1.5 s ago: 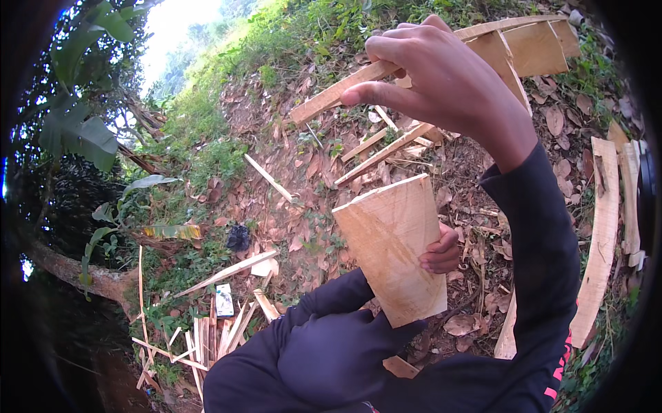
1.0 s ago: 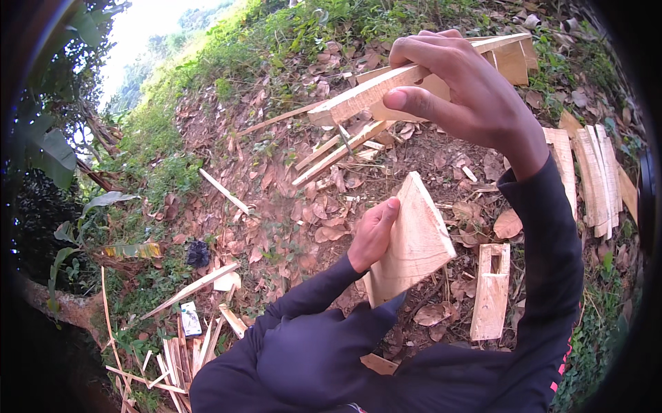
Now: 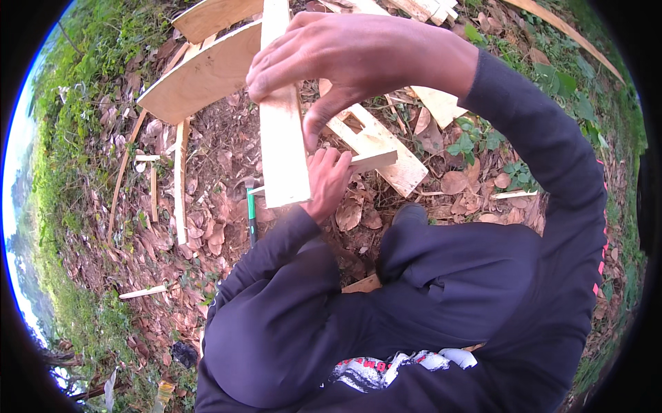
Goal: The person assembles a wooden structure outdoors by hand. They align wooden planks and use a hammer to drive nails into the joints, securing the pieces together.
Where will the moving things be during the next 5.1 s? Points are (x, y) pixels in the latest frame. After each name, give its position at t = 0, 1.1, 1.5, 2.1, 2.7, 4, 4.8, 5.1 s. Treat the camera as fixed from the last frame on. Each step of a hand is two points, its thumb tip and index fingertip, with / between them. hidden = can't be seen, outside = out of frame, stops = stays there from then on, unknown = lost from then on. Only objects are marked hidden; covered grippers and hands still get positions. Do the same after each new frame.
wooden frame of a long rail with three panels: (271, 41) (297, 60) (319, 85) (321, 67) (330, 59) stops
flat tapered wooden panel: (331, 171) (332, 226) (347, 231) (350, 233) (359, 237) (386, 225) (393, 225) (395, 220)
left hand: (353, 168)/(345, 161) (336, 200)/(343, 179) (365, 205)/(371, 207) (363, 221)/(372, 222) (359, 231)/(359, 227) (336, 129)/(331, 129) (345, 119)/(341, 119) (341, 122)/(334, 121)
right hand: (307, 144)/(260, 94) (343, 139)/(288, 103) (365, 167)/(334, 148) (334, 157)/(323, 153) (404, 227)/(399, 220) (434, 224)/(425, 214) (426, 223)/(422, 215) (426, 221)/(424, 213)

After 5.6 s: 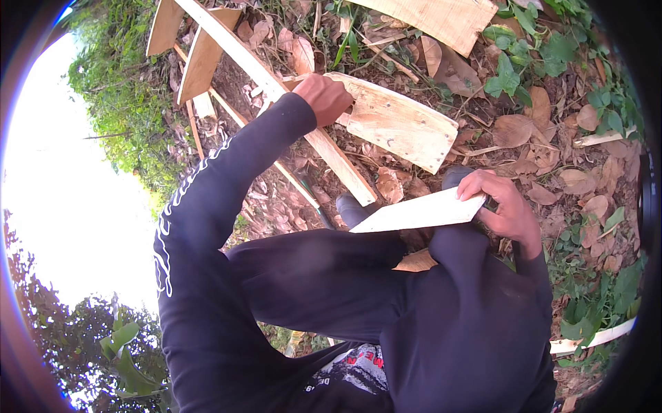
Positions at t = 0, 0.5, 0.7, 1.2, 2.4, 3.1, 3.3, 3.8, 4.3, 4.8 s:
flat tapered wooden panel: (422, 213) (391, 219) (366, 209) (404, 205) (405, 202) (406, 214) (406, 213) (404, 216) (415, 212) (410, 214)
small metal nail: hidden (344, 116) (352, 164) (406, 168) (434, 128) (435, 129) (436, 130) (434, 136) (432, 137) (423, 133)
left hand: (335, 98)/(332, 101) (338, 127)/(341, 118) (343, 170)/(349, 157) (398, 173)/(404, 160) (422, 136)/(427, 125) (422, 135)/(428, 127) (424, 139)/(430, 129) (423, 141)/(433, 135) (417, 142)/(429, 138) (412, 141)/(418, 133)
right hand: (473, 210)/(469, 199) (457, 174)/(453, 160) (417, 159)/(415, 145) (451, 157)/(449, 140) (436, 139)/(434, 108) (417, 153)/(443, 129) (415, 153)/(440, 126) (419, 154)/(437, 131) (420, 144)/(429, 129) (413, 142)/(427, 122)

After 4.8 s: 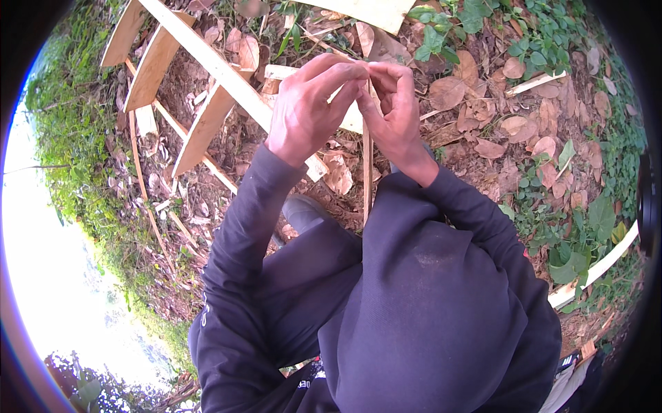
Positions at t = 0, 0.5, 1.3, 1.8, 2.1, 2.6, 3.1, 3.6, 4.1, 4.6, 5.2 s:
flat tapered wooden panel: (368, 165) (367, 166) (372, 176) (365, 173) (363, 172) (362, 174) stops
claw hammer with green and black handle: (275, 237) (275, 237) (275, 237) (275, 237) (240, 227) (178, 247) (264, 137) (283, 127) (269, 125) (272, 131) (274, 143)
left hand: (359, 83)/(364, 73) (360, 83)/(365, 75) (228, 120)/(231, 101) (266, 227)/(256, 226) (277, 223)/(263, 219) (212, 259)/(203, 257) (241, 183)/(238, 135) (269, 173)/(268, 126) (265, 176)/(261, 136) (260, 178)/(258, 137) (268, 184)/(265, 143)
right hand: (359, 89)/(369, 72) (358, 90)/(367, 72) (374, 83)/(381, 84) (375, 80)/(382, 82) (372, 78)/(379, 80) (363, 85)/(371, 86) (370, 86)/(378, 84) (368, 89)/(374, 83) (344, 98)/(360, 72) (357, 112)/(357, 79) (357, 109)/(355, 76)

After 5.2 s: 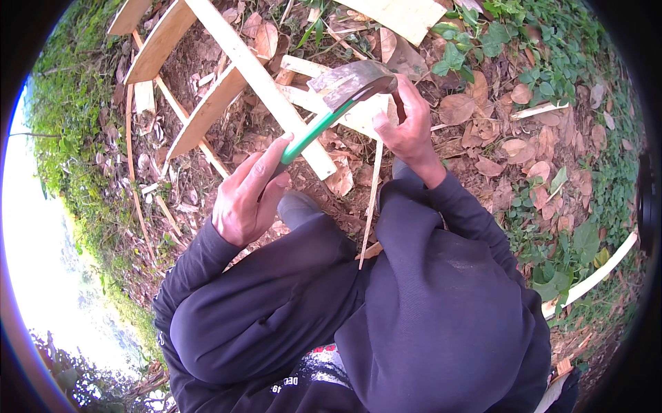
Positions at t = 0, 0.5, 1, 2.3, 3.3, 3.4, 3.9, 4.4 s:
claw hammer with green and black handle: (311, 132) (313, 128) (309, 124) (327, 30) (339, 31) (340, 32) (365, 37) (376, 32)
small metal nail: hidden hidden (391, 91) (364, 83) (370, 86) (369, 87) (373, 87) (383, 88)
left hand: (279, 176)/(285, 133) (284, 173)/(285, 134) (280, 173)/(281, 135) (361, 88)/(337, 74) (364, 88)/(342, 77) (364, 88)/(342, 77) (369, 91)/(348, 75) (376, 93)/(353, 74)
right hand: (376, 113)/(378, 80) (374, 110)/(377, 79) (380, 90)/(371, 74) (360, 93)/(363, 67) (361, 93)/(370, 77) (361, 92)/(370, 76) (360, 95)/(370, 77) (367, 94)/(377, 77)

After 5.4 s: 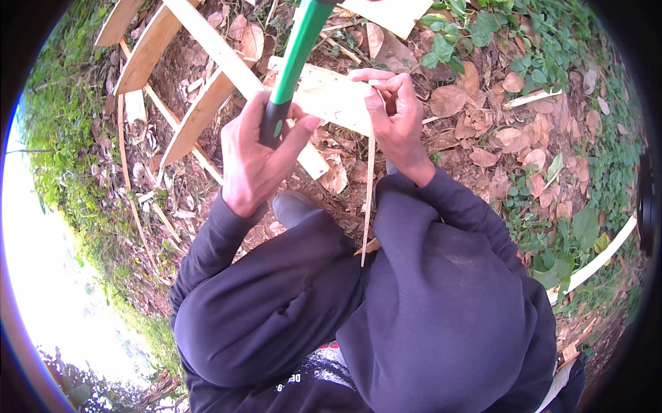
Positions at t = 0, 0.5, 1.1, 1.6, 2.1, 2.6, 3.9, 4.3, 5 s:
wooden frame of a long rail with three panels: (220, 60) (220, 60) (220, 60) (220, 60) (220, 60) (220, 60) (220, 60) (220, 60) (206, 45)
flat tapered wooden panel: (370, 176) (367, 176) (366, 175) (368, 178) (368, 180) (366, 178) (347, 196) (353, 182) (351, 169)
claw hammer with green and black handle: (297, 52) (332, 22) (325, 23) (301, 125) (296, 133) (300, 125) (347, 172) (295, 122) (187, 72)
left hand: (312, 117)/(293, 107) (357, 82)/(340, 72) (341, 81)/(319, 73) (277, 157)/(269, 136) (278, 163)/(274, 147) (291, 167)/(276, 153) (353, 214)/(335, 191) (326, 176)/(300, 167) (239, 84)/(221, 93)
right hand: (368, 89)/(375, 88) (350, 90)/(360, 80) (357, 88)/(362, 88) (364, 91)/(370, 90) (364, 88)/(376, 94) (362, 90)/(372, 87) (351, 56)/(341, 54) (387, 138)/(387, 110) (401, 114)/(402, 108)

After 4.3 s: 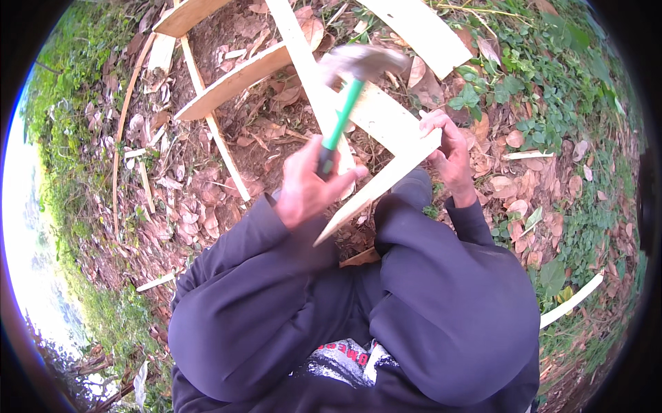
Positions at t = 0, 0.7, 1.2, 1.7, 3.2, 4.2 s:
wooden frame of a long rail with three panels: (290, 41) (285, 17) outside outside outside outside
flat tapered wooden panel: (381, 184) (376, 174) (344, 125) (357, 132) (336, 126) (358, 130)
claw hammer with green and black handle: (343, 116) (272, 28) outside outside outside outside
left hand: (357, 173)/(335, 158) (314, 61)/(292, 62) outside/(309, 4) (339, 11)/(323, 11) (355, 21)/(334, 22) (346, 16)/(328, 17)
right hand: (424, 152)/(425, 130) (432, 138)/(430, 134) (374, 97)/(382, 92) (387, 107)/(387, 102) (404, 86)/(388, 88) (418, 98)/(399, 100)

